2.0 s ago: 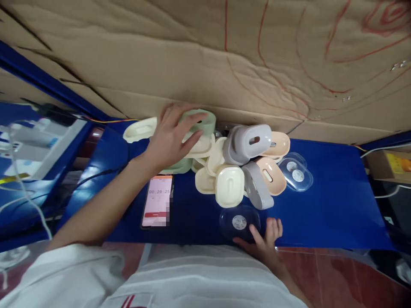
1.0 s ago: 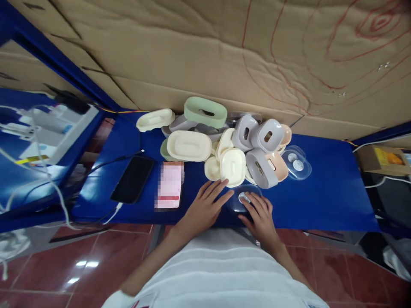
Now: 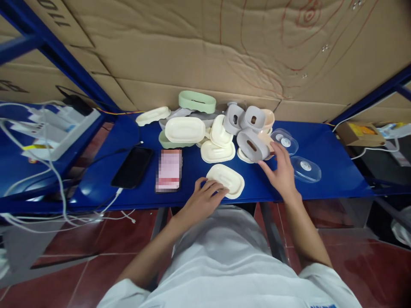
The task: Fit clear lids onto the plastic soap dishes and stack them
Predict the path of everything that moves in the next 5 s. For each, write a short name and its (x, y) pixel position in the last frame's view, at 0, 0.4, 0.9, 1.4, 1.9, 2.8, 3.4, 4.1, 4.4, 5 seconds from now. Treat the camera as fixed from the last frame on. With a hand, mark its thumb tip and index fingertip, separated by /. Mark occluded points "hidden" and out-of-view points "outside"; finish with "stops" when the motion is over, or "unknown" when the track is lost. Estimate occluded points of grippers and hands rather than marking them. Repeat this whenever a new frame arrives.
clear lid with sticker: (305, 169) (305, 169) (305, 169) (305, 169) (298, 172) (220, 184) (243, 180) (304, 136) (298, 133) (298, 133)
cream oval tray: (225, 181) (219, 186) (220, 187) (223, 190) hidden hidden hidden hidden hidden hidden
grey slotted soap dish: (253, 146) (257, 178) (254, 175) (224, 184) (221, 187) (220, 187) (242, 183) (304, 137) (297, 135) (297, 135)
cream oval tray: (185, 130) (185, 130) (185, 130) (185, 130) (185, 130) (185, 130) (179, 177) (214, 188) (215, 188) (223, 187)
peach slotted soap dish: (266, 144) (266, 144) (266, 144) (266, 144) (266, 144) (266, 144) (266, 144) (266, 144) (263, 147) (254, 159)
left hand: (219, 195)/(228, 193) (218, 200)/(220, 199) (207, 199)/(214, 195) (214, 200)/(219, 193) (211, 200)/(216, 194) (214, 202)/(212, 184) (208, 197)/(208, 186) (218, 207)/(230, 203) (213, 203)/(217, 198) (216, 199)/(222, 193)
right hand: (261, 162)/(269, 144) (272, 173)/(269, 168) (254, 189)/(253, 181) (227, 203)/(220, 194) (302, 184)/(312, 170) (233, 203)/(226, 189) (253, 198)/(257, 183) (299, 144)/(318, 133) (260, 158)/(263, 146) (256, 171)/(255, 165)

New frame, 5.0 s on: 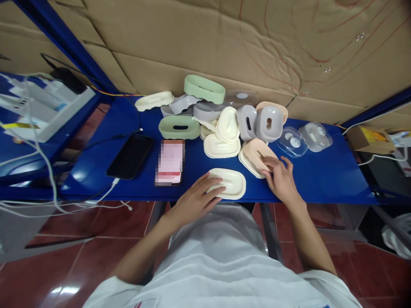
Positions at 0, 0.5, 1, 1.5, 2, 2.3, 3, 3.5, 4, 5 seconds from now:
peach slotted soap dish: (261, 157) (227, 177) (225, 180) (222, 181) (224, 184) (221, 181) (235, 182) (328, 164) (324, 160) (324, 160)
clear lid with sticker: (294, 143) (294, 143) (292, 142) (294, 143) (225, 181) (223, 179) (237, 180) (331, 162) (326, 158) (326, 158)
cream oval tray: (250, 163) (250, 163) (250, 163) (250, 163) (250, 163) (250, 163) (250, 163) (250, 163) (257, 160) (245, 183)
clear lid with sticker: (288, 136) (288, 136) (288, 136) (288, 136) (288, 136) (288, 136) (288, 136) (288, 136) (288, 136) (288, 157)
left hand: (219, 198)/(226, 192) (216, 196)/(223, 184) (214, 194)/(217, 190) (213, 196)/(215, 191) (215, 196)/(217, 170) (216, 196)/(218, 171) (215, 196)/(214, 169) (212, 189)/(217, 177) (215, 182)/(220, 167) (232, 198)/(236, 194)
right hand: (262, 171)/(262, 165) (237, 197)/(228, 189) (286, 160)/(288, 145) (296, 160)/(304, 149) (243, 200)/(240, 185) (237, 196)/(230, 178) (248, 195)/(254, 178) (316, 170)/(339, 166) (258, 172)/(257, 158) (278, 163)/(289, 157)

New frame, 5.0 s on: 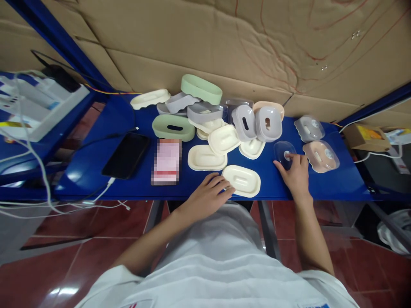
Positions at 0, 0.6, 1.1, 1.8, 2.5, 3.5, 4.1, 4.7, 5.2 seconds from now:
cream oval tray: (241, 181) (232, 188) hidden hidden hidden hidden hidden hidden hidden
grey slotted soap dish: (268, 123) (270, 120) (232, 185) (231, 186) (228, 188) (291, 141) (294, 132) stops
clear lid with sticker: (285, 155) (289, 160) (289, 160) (253, 176) (229, 186) (293, 139) (296, 131) stops
cream oval tray: (252, 148) (252, 148) (252, 148) (252, 148) (252, 148) (252, 148) (255, 155) (248, 161) hidden
grey slotted soap dish: (245, 122) (245, 122) (245, 122) (245, 122) (245, 122) (245, 122) (245, 122) (248, 139) (257, 162)
cream oval tray: (207, 158) (207, 158) (207, 158) (207, 158) (207, 158) (209, 161) (220, 174) (216, 168) (213, 158)
left hand: (229, 196)/(233, 192) (221, 199)/(225, 193) (220, 198)/(228, 190) (221, 199)/(222, 172) (221, 199)/(221, 171) (215, 184)/(220, 172) (215, 187)/(219, 184) (209, 180)/(214, 177) (209, 172)/(215, 164)
right hand: (275, 161)/(286, 155) (265, 141)/(268, 131) (243, 207)/(234, 196) (257, 191)/(258, 172) (234, 206)/(229, 187) (287, 146)/(298, 135) (249, 171)/(250, 160) (245, 160)/(253, 143) (258, 182)/(258, 169)

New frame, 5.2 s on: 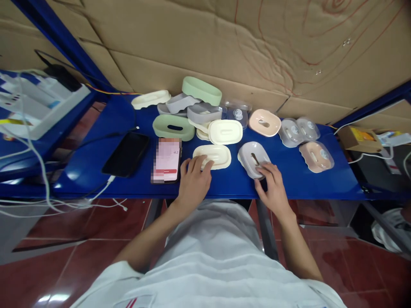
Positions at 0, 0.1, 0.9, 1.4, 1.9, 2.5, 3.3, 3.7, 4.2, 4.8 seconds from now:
grey slotted soap dish: (255, 160) (254, 163) (250, 176) (246, 178) (238, 183) (237, 185) (246, 176) (295, 158) (293, 152) (293, 152)
clear lid with sticker: (237, 111) (237, 111) (237, 111) (237, 111) (238, 111) (238, 182) (248, 174) (296, 156) (295, 151) (295, 151)
cream oval tray: (212, 157) (212, 158) (211, 156) (211, 156) (211, 156) (211, 156) (211, 156) (208, 154) (217, 164) (215, 169)
cream oval tray: (225, 132) (225, 132) (225, 132) (225, 132) (225, 132) (225, 132) (225, 132) (225, 132) (225, 132) (237, 143)
left hand: (208, 171)/(214, 164) (210, 174)/(219, 166) (236, 188)/(244, 184) (235, 192)/(240, 189) (226, 195)/(230, 191) (224, 194)/(225, 177) (219, 187)/(224, 173) (210, 178)/(211, 164) (211, 181)/(219, 175) (211, 184)/(217, 181)
right hand: (255, 181)/(255, 169) (253, 183)/(256, 173) (259, 194)/(251, 184) (256, 188)/(251, 176) (249, 107)/(246, 101) (244, 197)/(241, 176) (251, 193)/(252, 176) (290, 164)/(300, 154) (258, 155)/(255, 141) (252, 147)/(247, 141)

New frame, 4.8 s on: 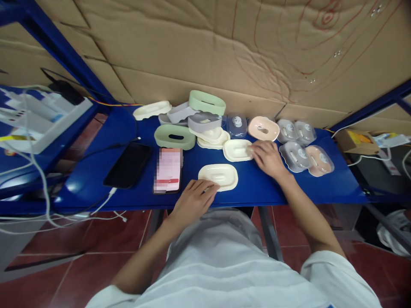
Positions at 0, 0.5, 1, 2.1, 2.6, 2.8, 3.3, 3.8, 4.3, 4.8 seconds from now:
peach slotted soap dish: (263, 129) (250, 147) (221, 175) (219, 175) (221, 176) (220, 177) (220, 176) (218, 177) (220, 177) (224, 182)
clear lid with sticker: (236, 124) (236, 124) (236, 124) (240, 124) (235, 131) (237, 128) (237, 148) (219, 173) (220, 174) (224, 179)
left hand: (214, 192)/(219, 189) (213, 191)/(220, 184) (216, 190)/(219, 176) (214, 189)/(217, 177) (216, 190)/(217, 178) (216, 190)/(218, 179) (215, 190)/(214, 174) (215, 190)/(210, 166) (215, 190)/(210, 172) (215, 194)/(214, 177)
right hand: (253, 153)/(248, 147) (260, 161)/(256, 155) (230, 186)/(223, 182) (236, 127)/(245, 119) (228, 140)/(234, 127) (236, 130)/(238, 124) (242, 156)/(234, 141) (232, 192)/(219, 180) (233, 189)/(221, 178) (230, 200)/(223, 180)

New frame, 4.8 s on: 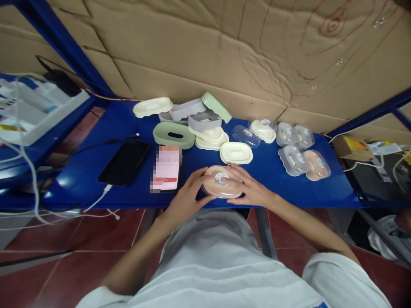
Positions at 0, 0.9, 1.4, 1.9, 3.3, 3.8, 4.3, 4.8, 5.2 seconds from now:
peach slotted soap dish: (223, 182) (292, 128) stops
clear lid with sticker: (223, 180) (294, 126) stops
cream oval tray: (236, 153) (236, 153) (236, 160) (228, 176) hidden hidden hidden hidden hidden
green slotted soap dish: (217, 107) (217, 107) (217, 107) (217, 107) (222, 177) (223, 179) (221, 179) (223, 178) (228, 176)
clear lid with sticker: (246, 135) (246, 135) (246, 135) (246, 135) (246, 144) (221, 175) (221, 178) (223, 178) (228, 175)
left hand: (213, 194)/(213, 177) (213, 191)/(216, 180) (226, 188)/(230, 174) (214, 188)/(216, 185) (215, 191)/(216, 177) (217, 193)/(211, 165) (215, 193)/(211, 169) stops
right hand: (228, 200)/(222, 180) (282, 131)/(294, 118) (244, 154)/(242, 144) (235, 134)/(233, 121) (247, 155)/(247, 140) (229, 193)/(225, 175) (227, 196)/(222, 180) (230, 194)/(223, 180) (235, 191)/(234, 170)

